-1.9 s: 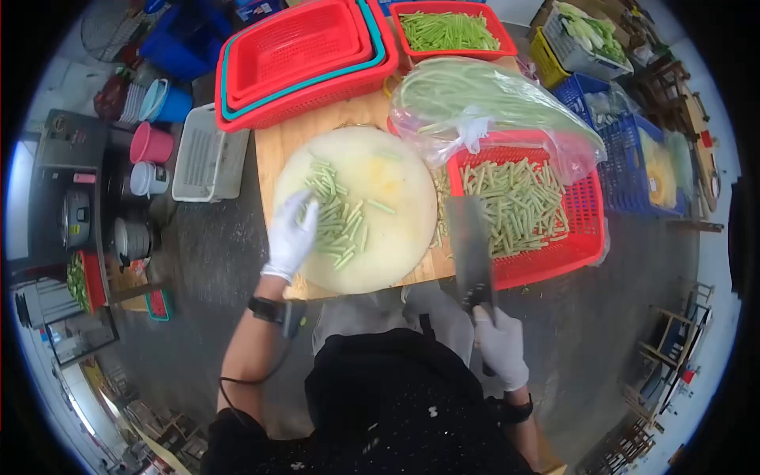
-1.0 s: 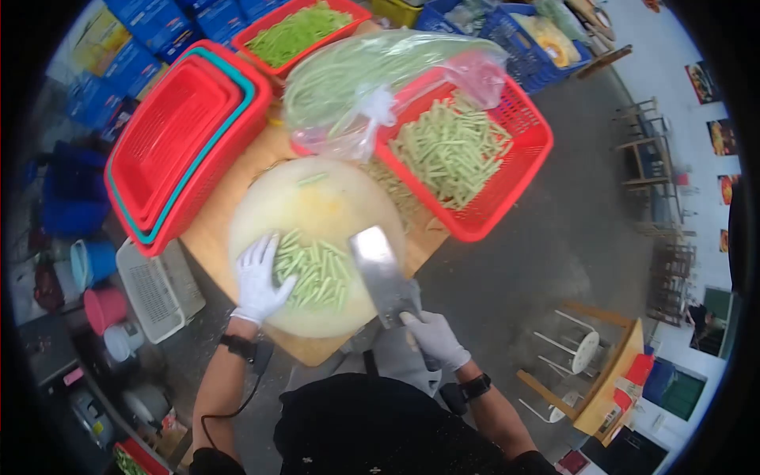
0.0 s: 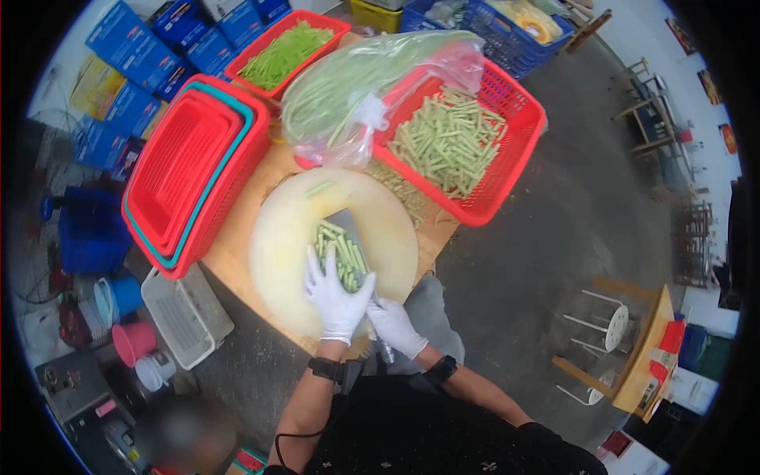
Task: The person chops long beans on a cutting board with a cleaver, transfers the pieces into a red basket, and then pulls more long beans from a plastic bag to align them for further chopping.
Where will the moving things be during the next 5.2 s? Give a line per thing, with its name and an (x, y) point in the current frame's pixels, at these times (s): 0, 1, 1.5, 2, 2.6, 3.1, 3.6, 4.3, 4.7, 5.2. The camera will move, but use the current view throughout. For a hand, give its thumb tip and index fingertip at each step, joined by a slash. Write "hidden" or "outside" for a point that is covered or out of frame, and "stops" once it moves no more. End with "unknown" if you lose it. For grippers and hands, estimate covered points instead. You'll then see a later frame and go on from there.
steel cleaver: (354, 252) (325, 245) (432, 155) (516, 146) (406, 256) (392, 268) (358, 284) (441, 209) (577, 154) (590, 146)
pile of chopped bean pieces: (341, 254) (324, 241) (447, 142) hidden hidden hidden hidden hidden hidden hidden
a few chopped bean pieces: hidden hidden (355, 211) (355, 211) (321, 246) (323, 245) hidden hidden hidden hidden
left hand: (369, 277)/(331, 248) (341, 257)/(312, 236) (471, 162)/(462, 122) (379, 228)/(368, 216) (349, 275)/(304, 263) (333, 260)/(314, 227) (346, 266)/(320, 247) (424, 170)/(409, 135) (458, 142)/(433, 128) (513, 143)/(504, 132)
right hand: (364, 297)/(359, 312) (372, 287)/(368, 289) (467, 220)/(459, 228) (529, 187)/(518, 193) (454, 286)/(450, 288) (422, 293)/(429, 313) (382, 304)/(391, 321) (466, 269)/(460, 290) (584, 196)/(583, 214) (601, 184)/(604, 200)

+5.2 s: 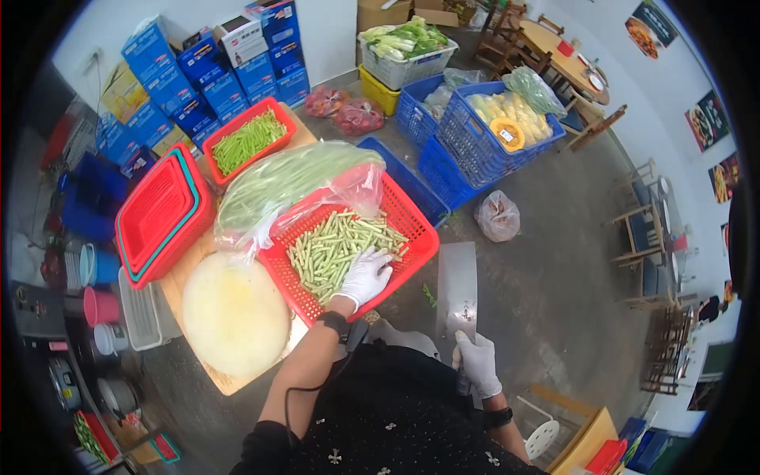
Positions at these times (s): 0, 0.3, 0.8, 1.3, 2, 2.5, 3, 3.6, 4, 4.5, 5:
steel cleaver: (458, 292) (418, 275) (224, 311) (219, 312) (216, 292) stops
left hand: (390, 271)/(390, 258) (274, 322)/(275, 315) (237, 401)/(250, 407) (202, 368)/(207, 365) (232, 336)/(233, 332) (232, 321)/(221, 318) (232, 323)/(219, 320) (271, 196)/(270, 182) (248, 202)/(240, 203) (255, 237)/(251, 240) (243, 252)/(242, 257)
right hand: (458, 332)/(456, 348) (434, 317)/(430, 322) (264, 331)/(259, 311) (257, 321)/(246, 309) (268, 318)/(275, 311) (259, 299)/(261, 293) (300, 194)/(312, 196) (312, 166)/(301, 152) (337, 161)/(334, 153) (315, 190)/(315, 180) (328, 184)/(316, 169)

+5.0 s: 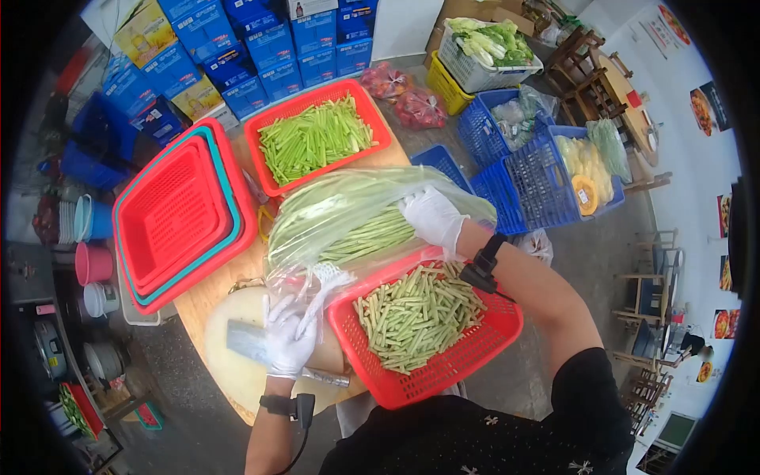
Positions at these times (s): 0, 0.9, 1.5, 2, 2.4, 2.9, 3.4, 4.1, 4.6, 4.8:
clear plastic bag of long beans: (366, 222) (380, 217) (395, 211) (393, 215) (393, 216) (403, 216) (433, 221) (422, 220) stops
large bunch of long beans: hidden hidden (405, 222) (409, 226) (410, 226) (415, 229) (421, 240) (425, 225) stops
left hand: (309, 316)/(308, 323) (387, 243)/(385, 225) (407, 233)/(400, 201) (413, 231)/(415, 207) (413, 239)/(412, 215) (412, 243)/(409, 223) (415, 265)/(416, 222) (410, 246)/(415, 209) (421, 259)/(417, 216) (415, 253)/(413, 215)
right hand: (421, 231)/(409, 206) (439, 198)/(421, 190) (446, 214)/(444, 213) (443, 215)/(439, 210) (444, 217)/(438, 212) (473, 244)/(472, 231) (496, 265)/(496, 251) (491, 252)/(501, 235) (505, 244)/(507, 243) (506, 248)/(508, 243)

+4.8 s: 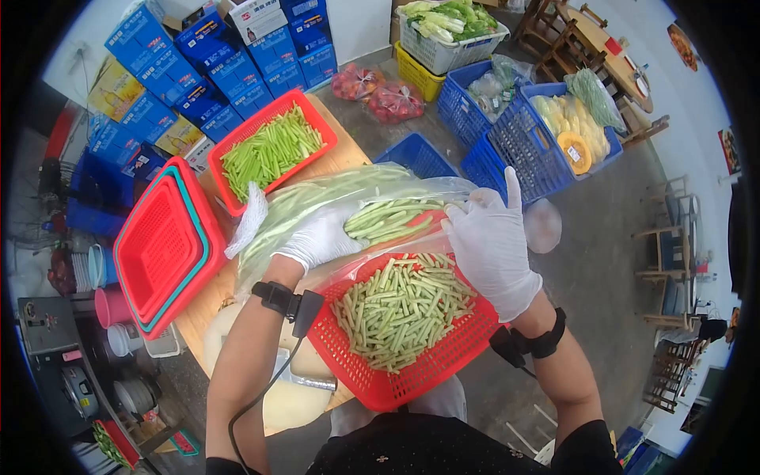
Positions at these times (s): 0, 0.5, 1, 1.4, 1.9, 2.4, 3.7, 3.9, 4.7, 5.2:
clear plastic bag of long beans: (354, 211) (355, 212) (352, 213) (360, 219) (352, 218) (370, 204) (352, 208) stops
large bunch of long beans: (374, 221) (367, 217) (350, 229) (257, 216) (144, 296) (73, 388) hidden hidden (189, 473) (237, 416)
a few long beans: hidden hidden hidden hidden hidden hidden (210, 285) (221, 279) (246, 314) (191, 349)
left hand: (366, 247)/(362, 208) (356, 242)/(358, 204) (351, 254)/(343, 226) (289, 225)/(253, 192) (69, 218)/(98, 245) unknown
right hand: (453, 223)/(457, 218) (453, 231)/(458, 230) (461, 232)/(462, 229) (443, 231)/(445, 223) (424, 239)/(431, 237) (414, 248)/(422, 244) (228, 351)/(194, 291) (218, 326)/(195, 276) (232, 399)/(231, 400) (221, 388)/(223, 380)

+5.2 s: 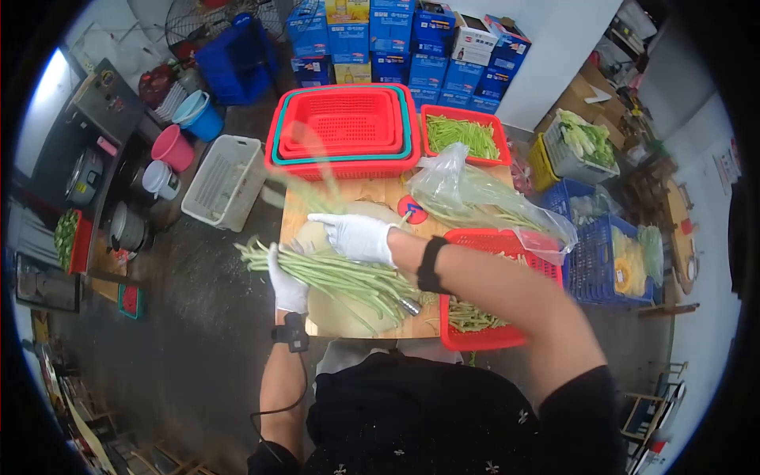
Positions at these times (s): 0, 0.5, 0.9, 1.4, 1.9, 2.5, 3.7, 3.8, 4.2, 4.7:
a few long beans: (318, 204) (343, 241) (343, 241) (343, 241) (343, 241) hidden hidden hidden hidden hidden
left hand: (273, 243)/(279, 250) (294, 255)/(298, 255) (299, 250)/(307, 252) (307, 261)/(308, 264) (303, 268)/(285, 259) (355, 265)/(357, 250) (367, 265)/(371, 247) (366, 267)/(370, 249) (367, 268)/(368, 252) (363, 267)/(367, 254)
right hand: (349, 241)/(351, 238) (384, 302)/(387, 284) (382, 319)/(384, 302) (391, 309)/(392, 303) (400, 322)/(403, 320) (399, 298)/(402, 293) (378, 270)/(387, 271) (380, 269)/(388, 271) (383, 267)/(388, 268) (394, 261)/(393, 263)

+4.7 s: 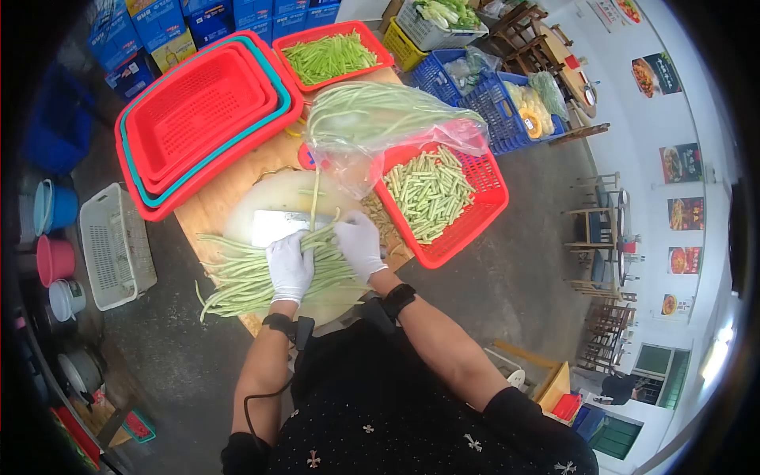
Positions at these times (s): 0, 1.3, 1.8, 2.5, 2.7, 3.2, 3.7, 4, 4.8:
large bunch of long beans: (271, 271) (287, 266) stops
left hand: (311, 248)/(306, 234) (313, 250)/(303, 234) (308, 278)/(294, 265) (390, 334)/(368, 336) (394, 346)/(373, 347) (392, 382)/(381, 380) (332, 354)/(322, 350) (312, 319)/(304, 312) (301, 307)/(298, 297)
right hand: (337, 224)/(337, 226) (486, 278)/(486, 276) (493, 278)/(490, 279) (487, 196)/(483, 197) (490, 176)/(488, 176) (488, 183)/(481, 174) (467, 292)/(462, 290) (456, 297)/(449, 300) (391, 281)/(391, 274)

